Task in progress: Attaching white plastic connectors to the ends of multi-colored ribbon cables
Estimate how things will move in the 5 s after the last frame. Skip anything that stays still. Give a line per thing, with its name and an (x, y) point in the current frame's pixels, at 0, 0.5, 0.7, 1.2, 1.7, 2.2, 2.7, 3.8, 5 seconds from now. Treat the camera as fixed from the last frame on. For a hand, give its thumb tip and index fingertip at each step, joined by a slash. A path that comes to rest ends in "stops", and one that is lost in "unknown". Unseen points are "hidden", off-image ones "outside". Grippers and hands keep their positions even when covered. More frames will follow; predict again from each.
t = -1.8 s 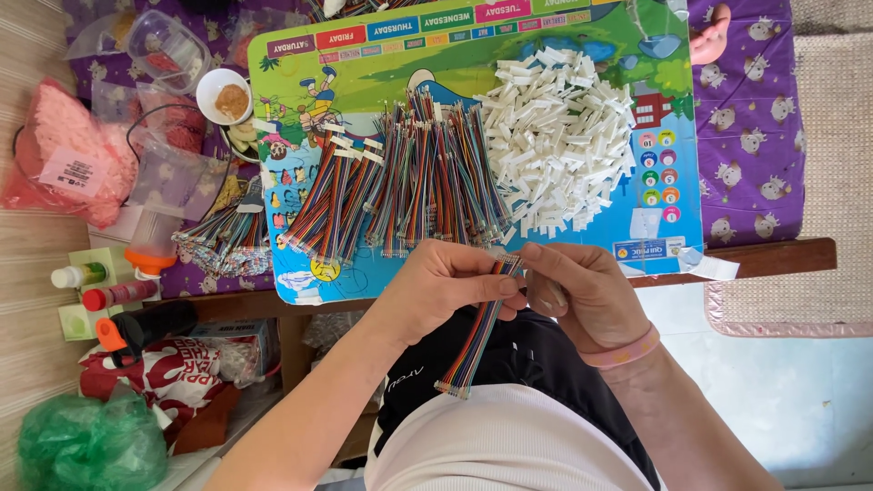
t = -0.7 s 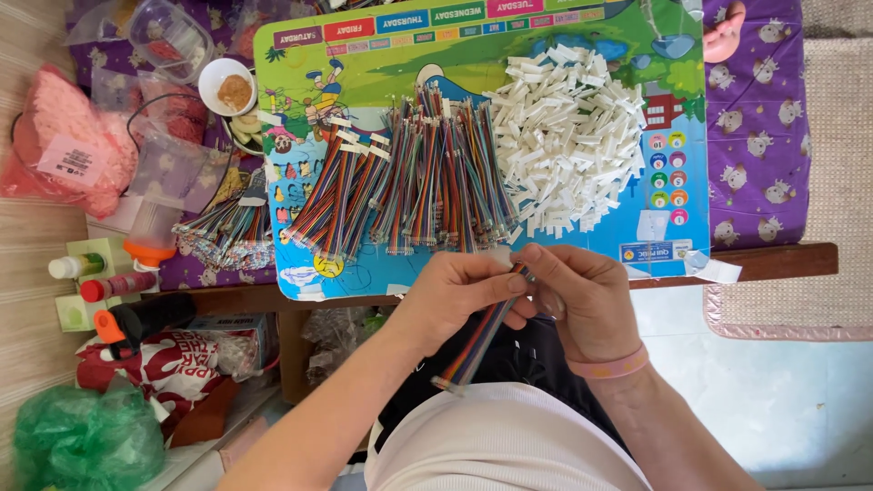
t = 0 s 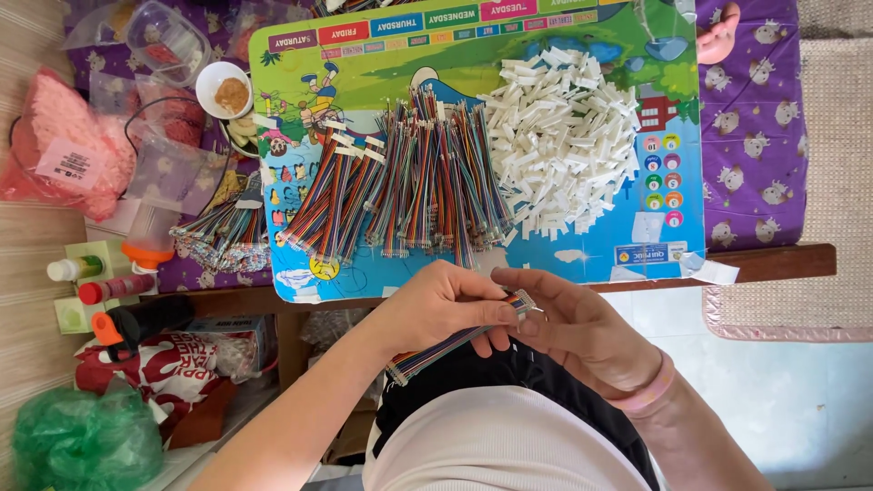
multi-colored ribbon cable: (457, 338) (460, 341) (461, 342) (444, 324) (442, 324) (441, 326) (435, 326) (445, 322) (463, 293)
white plastic connector: (524, 304) (526, 301) (523, 304) (528, 306) (524, 307) (524, 308) (520, 318) (529, 305) (528, 283)
left hand: (514, 314)/(517, 329) (516, 317)/(523, 323) (520, 327)/(524, 333) (507, 326)/(505, 331) (505, 324)/(505, 331) (506, 325)/(512, 327) (501, 332)/(508, 333) (510, 318)/(512, 327) (511, 291)/(497, 315)
right hand: (524, 327)/(499, 276) (531, 299)/(509, 285) (528, 312)/(512, 269) (539, 307)/(528, 300) (535, 309)/(524, 304) (532, 307)/(521, 304) (524, 317)/(518, 314) (532, 307)/(529, 305) (522, 289)/(523, 283)

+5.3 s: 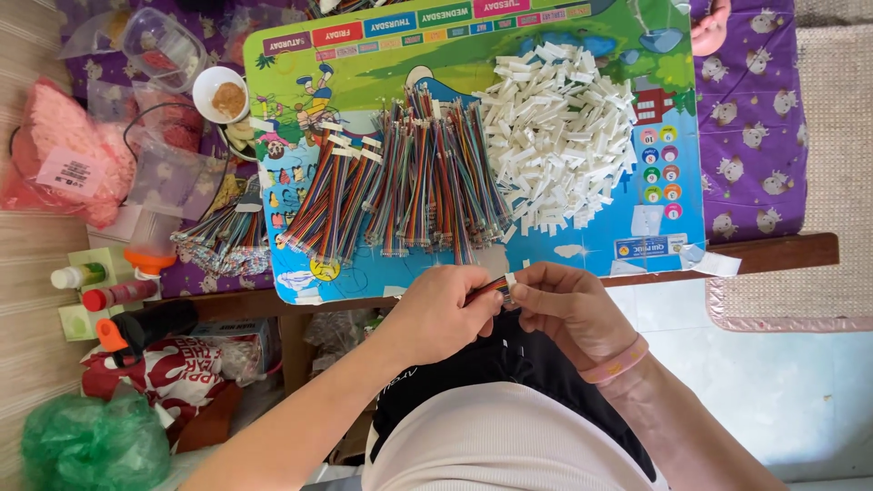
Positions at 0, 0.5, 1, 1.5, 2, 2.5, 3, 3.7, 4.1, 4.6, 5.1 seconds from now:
multi-colored ribbon cable: (464, 299) (348, 234) (316, 227) stops
multi-colored ribbon cable: hidden hidden hidden hidden (470, 206) (473, 215) (460, 245) (472, 313) (470, 313) (476, 310) (465, 301)
handful of white plastic connectors: hidden hidden (599, 111) (616, 123) (532, 270) (541, 280) (549, 308) (559, 271) (555, 280) (557, 273) (560, 292)
white plastic connector: (511, 285) (388, 200) (327, 174) stops
white plastic connector: hidden hidden hidden hidden hidden hidden hidden hidden hidden (526, 243) (526, 262)
left hand: (502, 300)/(491, 333) (388, 215)/(393, 227) (394, 208)/(394, 207) (437, 247)/(438, 256) (472, 256)/(470, 252) (501, 245)/(501, 241) (437, 184)/(452, 180) (520, 271)/(523, 271) (514, 275)/(514, 276) (517, 284)/(524, 279) (515, 276)/(522, 275)
right hand: (509, 290)/(511, 288) (552, 198)/(553, 181) (582, 112)/(590, 116) (629, 89)/(615, 107) (498, 226)/(500, 265) (498, 269)/(495, 272) (503, 302)/(504, 308) (516, 230)/(512, 249) (534, 221)/(512, 246) (534, 244)/(512, 232) (527, 262)/(512, 253)

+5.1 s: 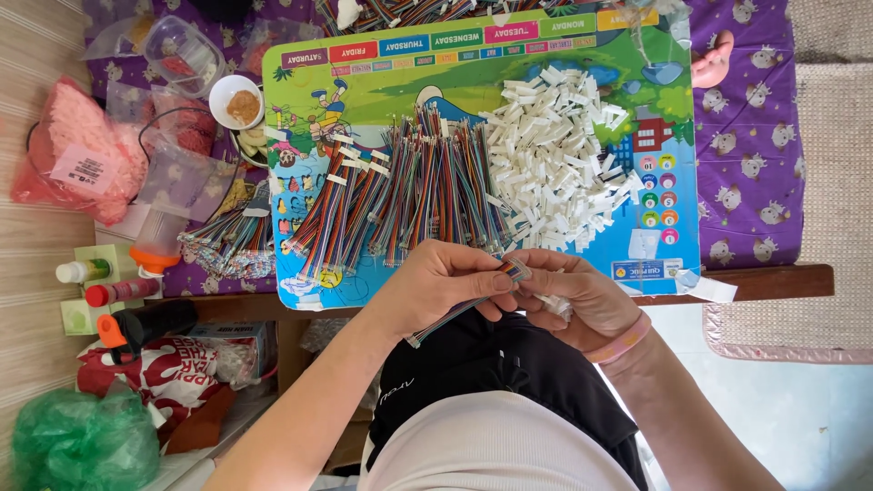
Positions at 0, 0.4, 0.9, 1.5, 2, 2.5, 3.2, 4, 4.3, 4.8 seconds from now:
multi-colored ribbon cable: (461, 307) (456, 314) (435, 325) (436, 323) (432, 324) (432, 321) (433, 317) (446, 302) stops
handful of white plastic connectors: (554, 303) (563, 303) (568, 311) (570, 313) (567, 310) (563, 307) (553, 304) stops
white plastic connector: (522, 272) (522, 287) (518, 302) (519, 303) (515, 306) (512, 299) (506, 303) (513, 287) (511, 287) (509, 293)
left hand: (510, 284)/(517, 283) (512, 305)/(518, 301) (493, 325)/(500, 324) (496, 322)/(498, 323) (496, 322)/(502, 321) (493, 316)/(499, 320) (492, 313)/(496, 319) (491, 290)/(497, 317) (492, 292)/(491, 317) (486, 294)/(492, 317)
right hand: (523, 272)/(508, 263) (525, 289)/(509, 277) (527, 305)/(515, 293) (528, 307)/(517, 292) (525, 311)/(516, 298) (515, 304)/(511, 296) (506, 311)/(504, 303) (513, 292)/(515, 286) (511, 294)/(512, 288) (510, 299)/(509, 292)

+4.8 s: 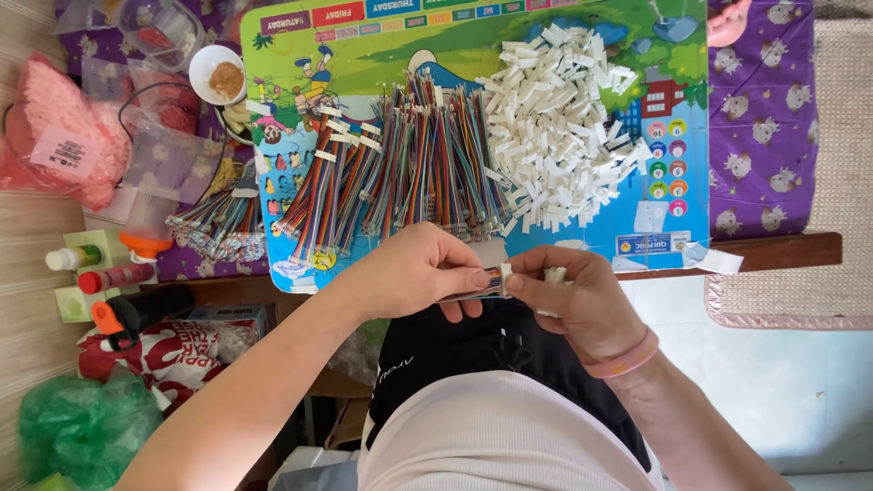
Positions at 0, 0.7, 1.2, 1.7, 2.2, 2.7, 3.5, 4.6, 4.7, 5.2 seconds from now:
multi-colored ribbon cable: (443, 292) (430, 275) (433, 268) (428, 257) (422, 262) (330, 204) hidden hidden hidden hidden
multi-colored ribbon cable: hidden hidden hidden hidden hidden hidden hidden (469, 198) (470, 206) (448, 236)
handful of white plastic connectors: (552, 284) (547, 280) (554, 276) (556, 276) (554, 278) (554, 282) (506, 273) (511, 296) (511, 304) (526, 330)
white plastic connector: (506, 277) (504, 259) (514, 251) (514, 251) (512, 252) (373, 165) hidden hidden hidden hidden
left hand: (481, 280)/(488, 303) (489, 265)/(478, 287) (490, 267)/(500, 262) (490, 261)/(478, 265) (492, 272)/(484, 274) (369, 185)/(366, 194) (417, 238)/(421, 204) (471, 247)/(479, 247) (484, 247)/(491, 244) (434, 175)/(450, 173)
right hand: (507, 283)/(506, 275) (503, 266)/(502, 259) (516, 256)/(511, 253) (519, 257)/(511, 252) (515, 257)/(509, 252) (528, 246)/(521, 247) (485, 231)/(465, 247) (472, 263)/(475, 282) (474, 269)/(473, 289) (480, 302)/(491, 322)

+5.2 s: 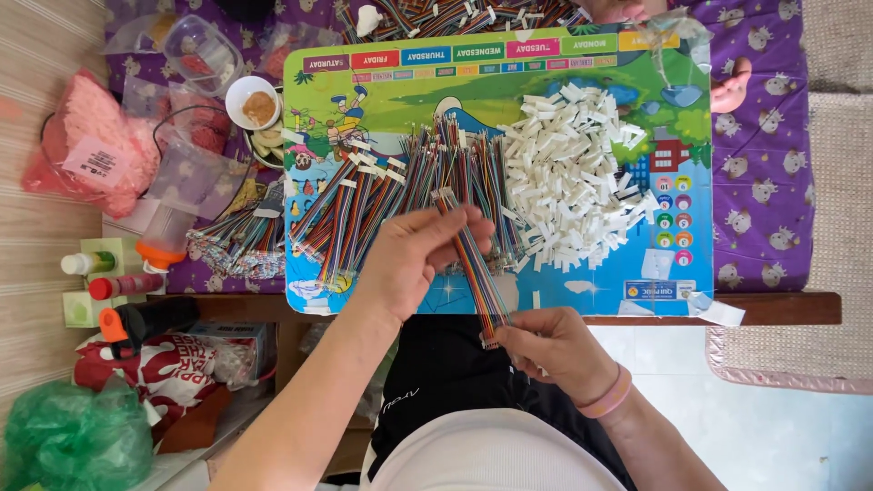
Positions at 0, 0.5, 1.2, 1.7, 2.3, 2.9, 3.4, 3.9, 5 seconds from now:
multi-colored ribbon cable: (471, 269) (479, 346) (487, 338) (481, 344) (480, 343) (479, 348) (479, 349) (477, 334) (466, 340)
handful of white plastic connectors: (539, 366) (563, 306) (565, 288) (558, 308) (562, 316) (564, 320) (556, 315) (551, 320) (557, 337)
left hand: (464, 212)/(478, 210) (534, 297)/(531, 304) (532, 295)/(533, 302) (529, 306)/(531, 306) (525, 310)/(525, 310) (527, 312)/(527, 313) (529, 314)/(529, 314) (527, 296)/(529, 300) (522, 325)/(526, 323)
right hand: (495, 335)/(505, 356) (531, 262)/(523, 276) (525, 276)/(514, 272) (532, 258)/(531, 287) (531, 267)/(530, 295) (543, 265)/(532, 308) (524, 255)/(516, 283) (530, 248)/(529, 299) (529, 304)/(510, 284)

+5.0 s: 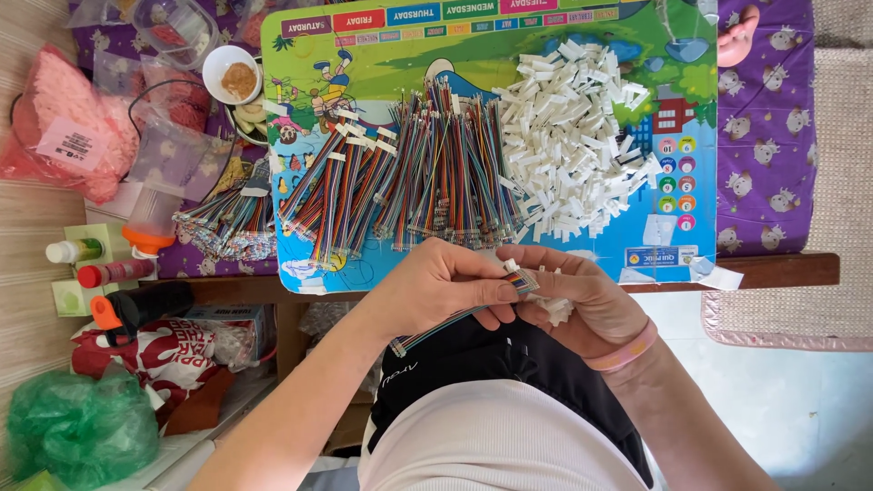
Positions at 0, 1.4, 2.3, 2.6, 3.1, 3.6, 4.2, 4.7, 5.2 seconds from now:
multi-colored ribbon cable: (460, 315) (440, 303) (435, 304) (454, 283) (459, 276) (383, 221) hidden hidden hidden
multi-colored ribbon cable: hidden hidden hidden hidden hidden hidden hidden (459, 216) (494, 232)
handful of white plastic connectors: (554, 308) (578, 320) (561, 298) (566, 287) (564, 290) (565, 289) (537, 292) (514, 314) (543, 334)
white plastic connector: (514, 269) (523, 291) (516, 291) (525, 274) (526, 263) (435, 191) hidden hidden hidden
left hand: (517, 297)/(522, 295) (500, 307)/(508, 311) (501, 301)/(503, 304) (509, 287)/(509, 306) (508, 270)/(502, 298) (424, 207)/(428, 223) (416, 240)/(401, 262) (487, 274)/(490, 273) (517, 242)/(522, 240)
right hand: (525, 276)/(504, 256) (531, 296)/(517, 279) (517, 303)/(516, 291) (526, 285)/(527, 275) (526, 267)/(525, 260) (533, 243)/(525, 252) (514, 248)/(496, 261) (478, 280)/(470, 292) (504, 301)/(504, 318)

